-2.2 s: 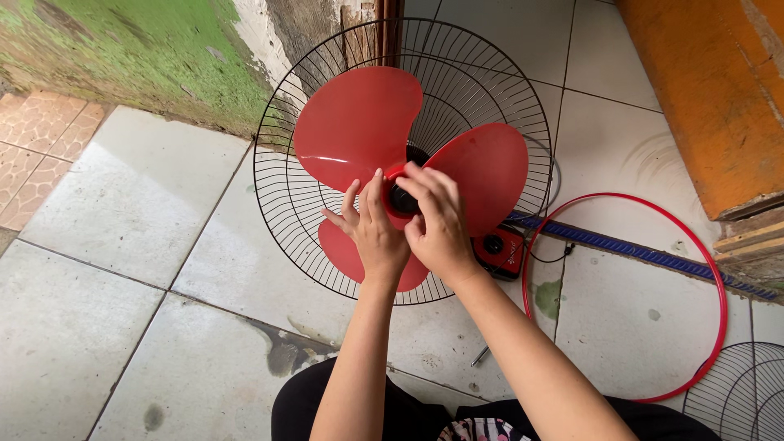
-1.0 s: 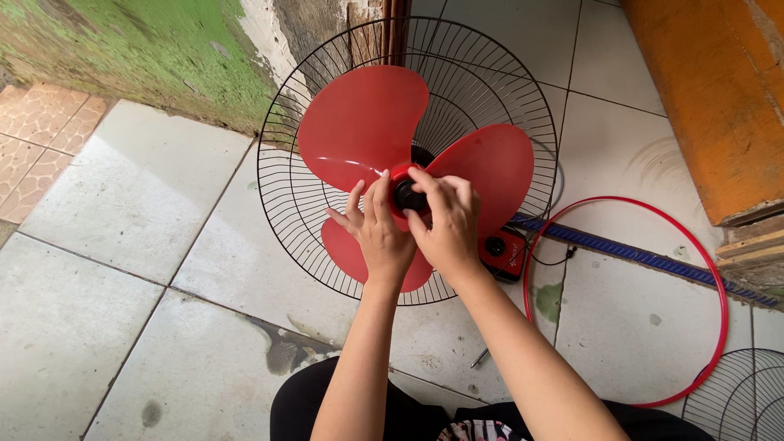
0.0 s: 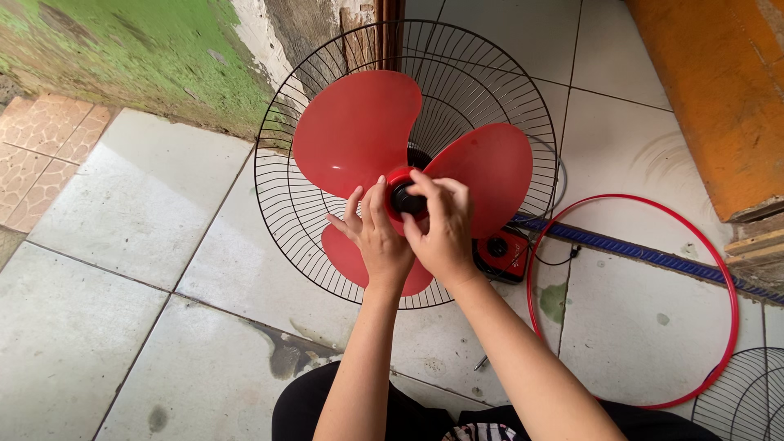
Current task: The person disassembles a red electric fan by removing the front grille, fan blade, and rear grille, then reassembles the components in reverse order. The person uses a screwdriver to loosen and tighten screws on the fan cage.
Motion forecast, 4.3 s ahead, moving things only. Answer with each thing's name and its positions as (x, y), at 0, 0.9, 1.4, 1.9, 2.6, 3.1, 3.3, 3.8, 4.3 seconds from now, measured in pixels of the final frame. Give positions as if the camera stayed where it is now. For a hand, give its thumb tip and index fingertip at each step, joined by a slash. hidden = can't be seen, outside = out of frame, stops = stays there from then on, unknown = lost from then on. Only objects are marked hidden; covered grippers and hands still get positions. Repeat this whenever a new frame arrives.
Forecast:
red plastic rim ring: (633, 301) (633, 301) (633, 301) (633, 301) (562, 298) (622, 296) (675, 293) (668, 272) (467, 216)
left hand: (410, 214)/(380, 180) (412, 217)/(383, 184) (464, 219)/(433, 184) (669, 237)/(665, 232) (545, 211)/(562, 187) (572, 199)/(577, 178) (609, 191)/(620, 173) (586, 172)/(605, 132) (315, 125)/(317, 103)
right hand: (404, 214)/(410, 171) (411, 220)/(431, 178) (499, 214)/(505, 194) (687, 236)/(691, 226) (660, 272)/(677, 258) (758, 270)/(766, 259) outside outside (608, 91)/(609, 73)

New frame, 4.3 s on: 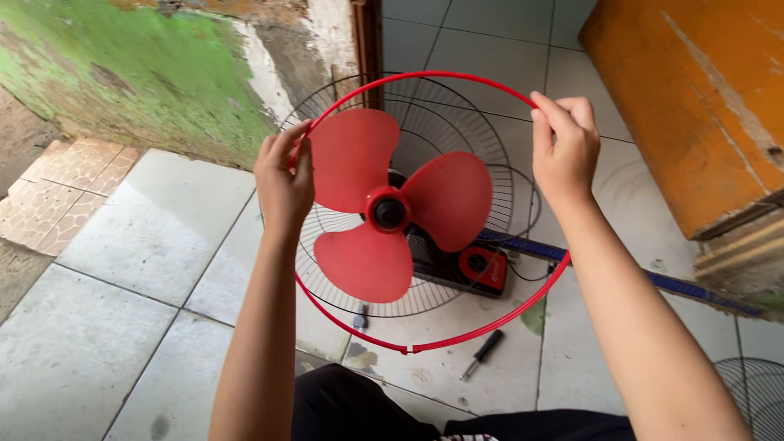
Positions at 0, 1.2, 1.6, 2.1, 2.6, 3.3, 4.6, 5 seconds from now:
red plastic rim ring: (429, 211) (377, 186) (377, 182) (384, 181) (392, 181) (392, 179) (392, 172) (388, 173)
left hand: (306, 141)/(309, 124) (259, 140)/(262, 130) (252, 161)/(252, 149) (255, 190)/(252, 173) (265, 211)/(262, 200) (273, 240)/(271, 231) (335, 300)/(335, 293) (336, 303)/(338, 297)
right hand: (536, 111)/(535, 97) (453, 88)/(448, 77) (472, 104)/(465, 89) (493, 123)/(488, 105) (508, 143)/(504, 127) (508, 149)/(503, 133) (515, 200)/(510, 189) (512, 207)/(507, 196)

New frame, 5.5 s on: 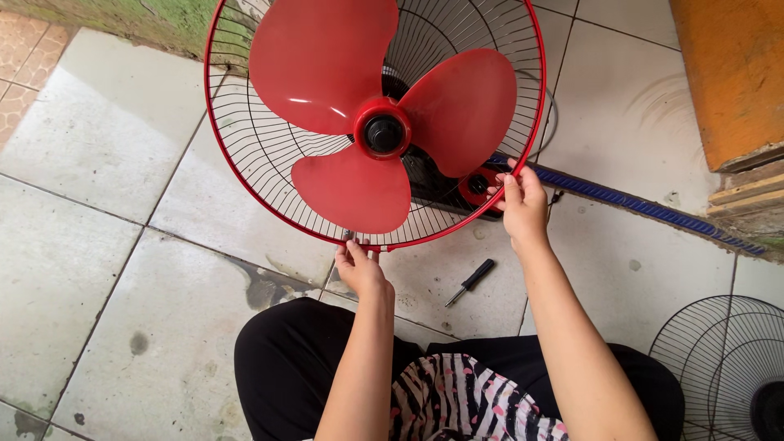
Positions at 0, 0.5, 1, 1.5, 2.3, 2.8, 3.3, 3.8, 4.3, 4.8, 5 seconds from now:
red plastic rim ring: (375, 83) (377, 82) (377, 87) (379, 87) (346, 94) stops
black wire front grille with logo cap: (747, 390) (747, 390) (747, 390) (747, 390) (747, 390) (747, 390) (747, 390) outside outside outside outside
left hand: (348, 243)/(349, 238) (357, 245)/(354, 240) (361, 252)/(364, 245) (362, 251)/(363, 247) (438, 229)/(407, 200) (699, 252)/(737, 216) (748, 343)/outside (661, 334)/(646, 284) (685, 337)/(656, 291) (753, 321)/(743, 261) (749, 299)/(737, 235)
right hand: (510, 177)/(510, 163) (498, 188)/(498, 174) (474, 212)/(478, 198) (472, 217)/(474, 208) (506, 215)/(515, 200) (706, 244)/(720, 225) outside outside outside outside outside

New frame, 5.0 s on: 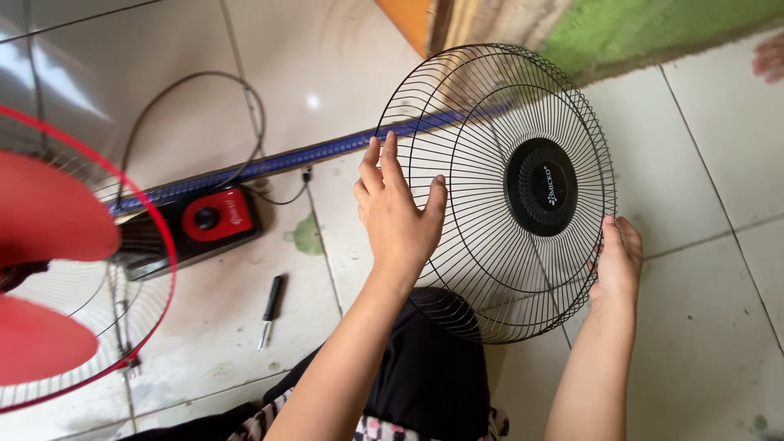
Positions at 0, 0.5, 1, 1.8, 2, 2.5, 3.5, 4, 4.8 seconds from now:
red plastic rim ring: (37, 260) (37, 260) (37, 260) (37, 260) (37, 260) (37, 260) (37, 260) (82, 184) (102, 196)
black wire front grille with logo cap: (517, 190) (375, 167) (118, 166) outside outside outside outside outside outside
left hand: (440, 182)/(388, 135) (231, 221)/(124, 185) outside outside outside outside outside outside outside
right hand: (609, 217)/(619, 216) (503, 169)/(518, 158) (326, 106)/(359, 74) (53, 183)/(74, 108) (66, 187)/(86, 116) (69, 186)/(84, 117) (110, 157)/(130, 112) (87, 130)/(120, 117) outside

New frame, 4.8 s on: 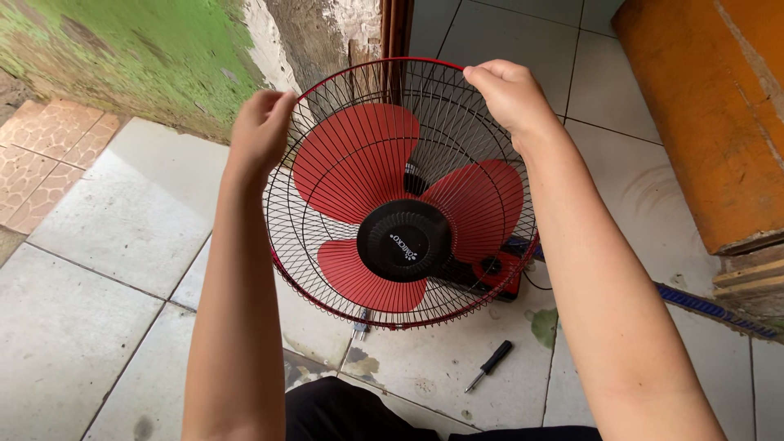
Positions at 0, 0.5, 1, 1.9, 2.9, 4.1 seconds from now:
red plastic rim ring: (399, 191) (400, 191) (411, 190) (404, 185) (409, 176) (416, 169)
black wire front grille with logo cap: (403, 220) (406, 220) (408, 220) (404, 217) (410, 214) (415, 209)
left hand: (288, 93)/(288, 100) (313, 84)/(315, 105) (310, 81)/(310, 105) (270, 118)/(280, 111) (256, 198)/(269, 192) (273, 245)/(282, 233)
right hand: (469, 71)/(467, 76) (472, 72)/(469, 77) (382, 249)/(421, 184) (386, 327)/(382, 286) (387, 326)/(384, 283) (393, 319)/(390, 277)

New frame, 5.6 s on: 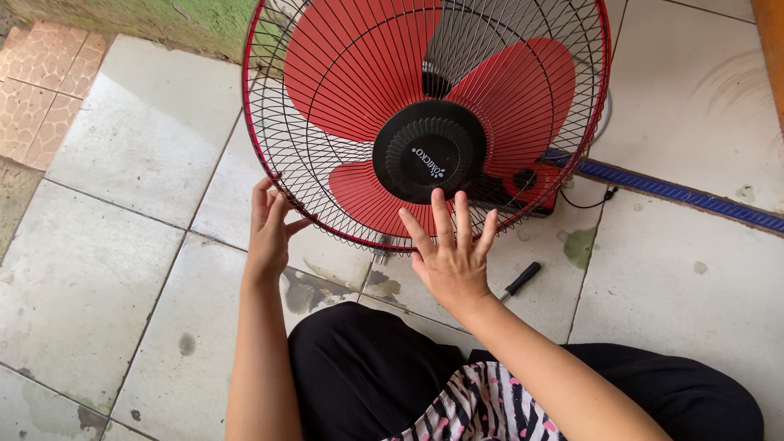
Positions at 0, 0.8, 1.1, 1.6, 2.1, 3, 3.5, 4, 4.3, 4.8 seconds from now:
red plastic rim ring: (426, 80) (430, 81) (428, 84) (420, 87) (403, 84) (403, 84) (410, 91) stops
black-handled screwdriver: (518, 283) (518, 283) (518, 283) (518, 283) (518, 283) (494, 253) (471, 252) stops
left hand: (283, 195)/(277, 176) (228, 97)/(244, 94) (239, 82)/(246, 90) (234, 97)/(244, 93) (294, 183)/(244, 180) (430, 265)/(415, 256) (425, 258)/(415, 247) (423, 254)/(416, 246) stops
right hand: (409, 254)/(404, 212) (414, 255)/(408, 216) (414, 255)/(408, 217) (409, 258)/(413, 216) (483, 226)/(507, 185) (506, 261)/(502, 249) (483, 257)/(477, 242) stops

